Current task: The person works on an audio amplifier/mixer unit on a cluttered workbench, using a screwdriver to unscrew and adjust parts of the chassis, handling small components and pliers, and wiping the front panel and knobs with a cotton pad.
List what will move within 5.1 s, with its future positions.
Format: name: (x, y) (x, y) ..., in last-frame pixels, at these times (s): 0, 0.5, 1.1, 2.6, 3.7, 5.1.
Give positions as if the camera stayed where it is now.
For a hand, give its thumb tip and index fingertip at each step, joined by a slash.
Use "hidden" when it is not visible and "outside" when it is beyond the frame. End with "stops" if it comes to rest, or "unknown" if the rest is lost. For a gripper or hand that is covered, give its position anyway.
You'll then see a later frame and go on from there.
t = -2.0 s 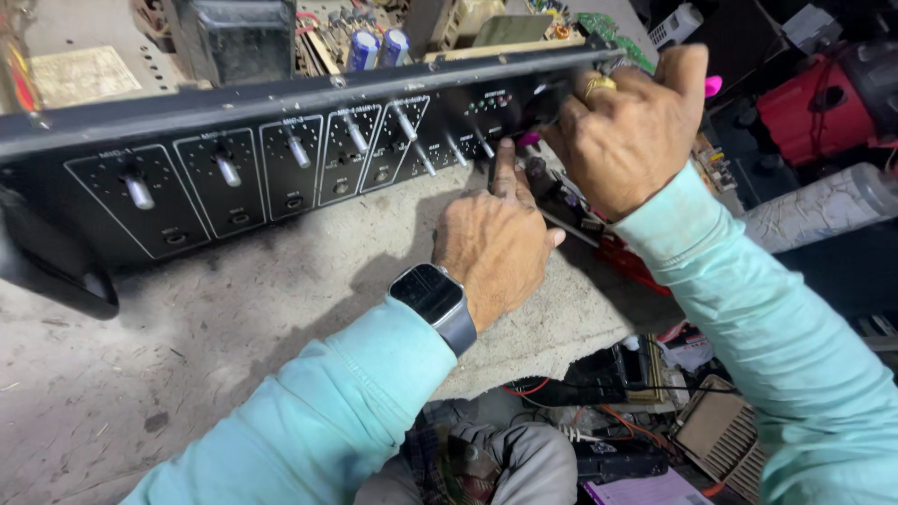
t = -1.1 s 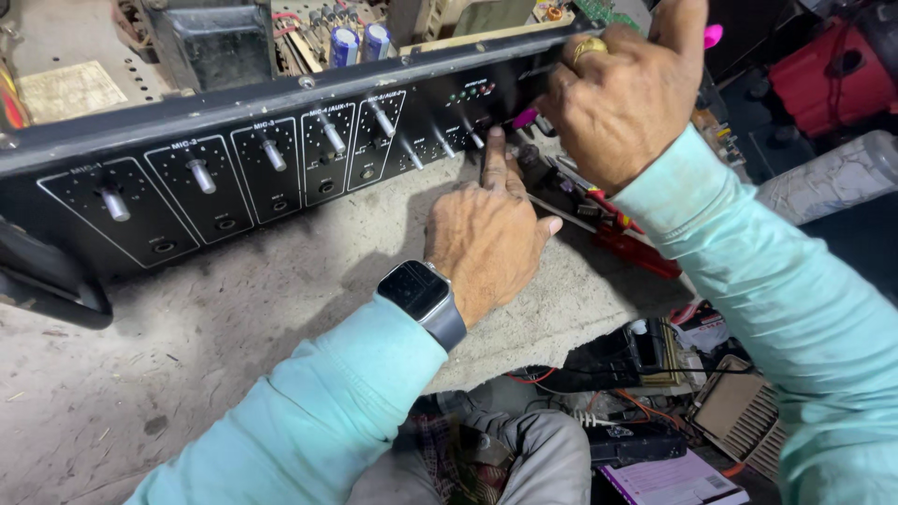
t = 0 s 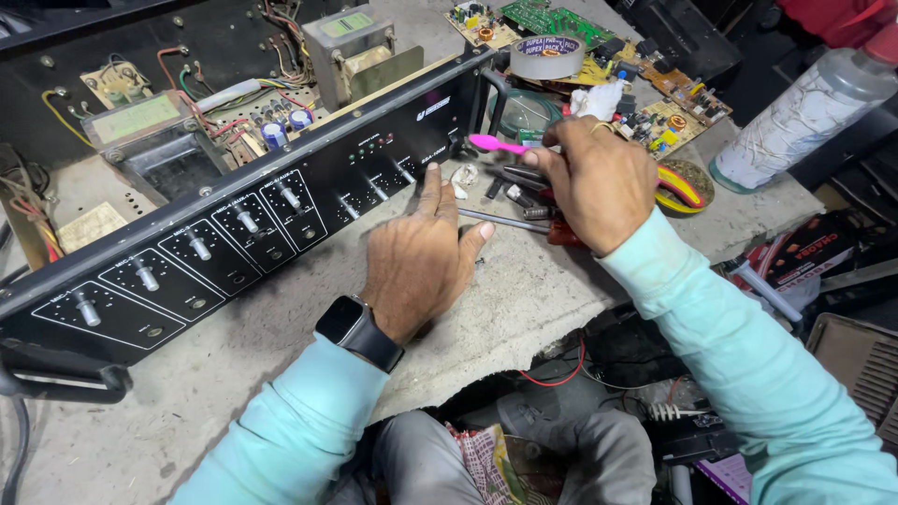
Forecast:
pink toothbrush: (522, 149) (491, 171) (641, 143) (631, 152) stops
small metal blade tool: hidden hidden hidden (467, 151) (464, 154) (505, 135)
red and yellow pliers: (530, 180) (548, 188) (569, 198) (601, 191) stops
left hand: (489, 232)/(445, 184) (486, 229)/(447, 187) (479, 225)/(448, 183) (486, 229)/(451, 189) (484, 224)/(448, 187) (426, 148)/(379, 81)
right hand: (529, 155)/(557, 143) (509, 172)/(536, 165) (562, 166)/(576, 159) (485, 156)/(490, 155) (477, 156)/(482, 158) (515, 149)/(527, 164)

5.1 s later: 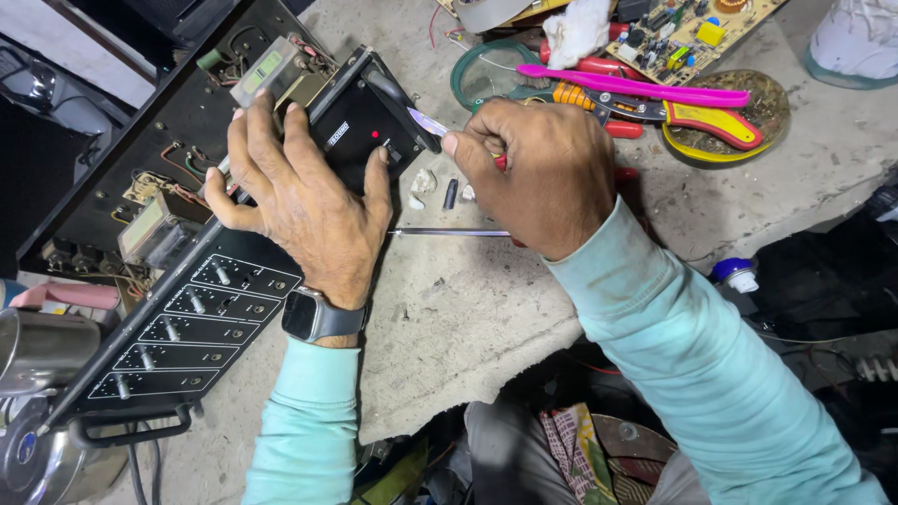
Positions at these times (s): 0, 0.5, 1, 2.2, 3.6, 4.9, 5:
small white cotton pad: (422, 182) (422, 182) (422, 182) (408, 108) hidden (402, 130) (407, 136)
left hand: (383, 156)/(296, 115) (339, 161)/(284, 126) (147, 224)/(198, 227) (130, 209)/(164, 206) (170, 193)/(190, 210) stops
right hand: (449, 139)/(477, 147) (454, 141)/(479, 145) (446, 148)/(474, 130) (442, 125)/(438, 115) (469, 152)/(467, 135) (439, 122)/(438, 119) (439, 122)/(438, 118)

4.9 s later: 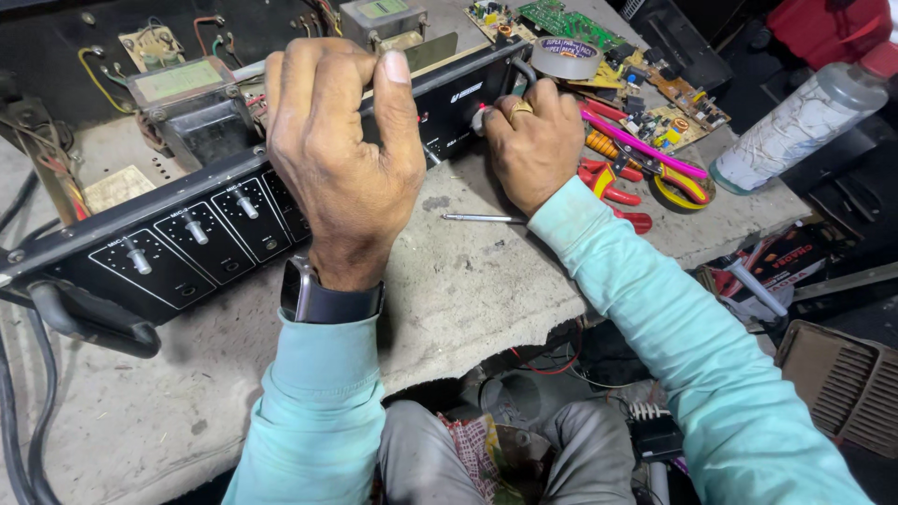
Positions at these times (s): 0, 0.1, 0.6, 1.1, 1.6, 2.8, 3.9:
small white cotton pad: (480, 121) (480, 127) (488, 107) (465, 129) (432, 145) hidden hidden
left hand: (393, 60)/(380, 88) (395, 61)/(382, 85) (414, 58)/(396, 83) (410, 56)/(393, 81) (389, 51)/(375, 78) (327, 47)/(323, 97) (337, 56)/(330, 95)
right hand: (492, 130)/(495, 127) (491, 130)/(495, 126) (486, 130)/(493, 125) (470, 137)/(476, 132) (468, 137)/(454, 122) (461, 149)/(463, 147) (473, 155)/(473, 153)

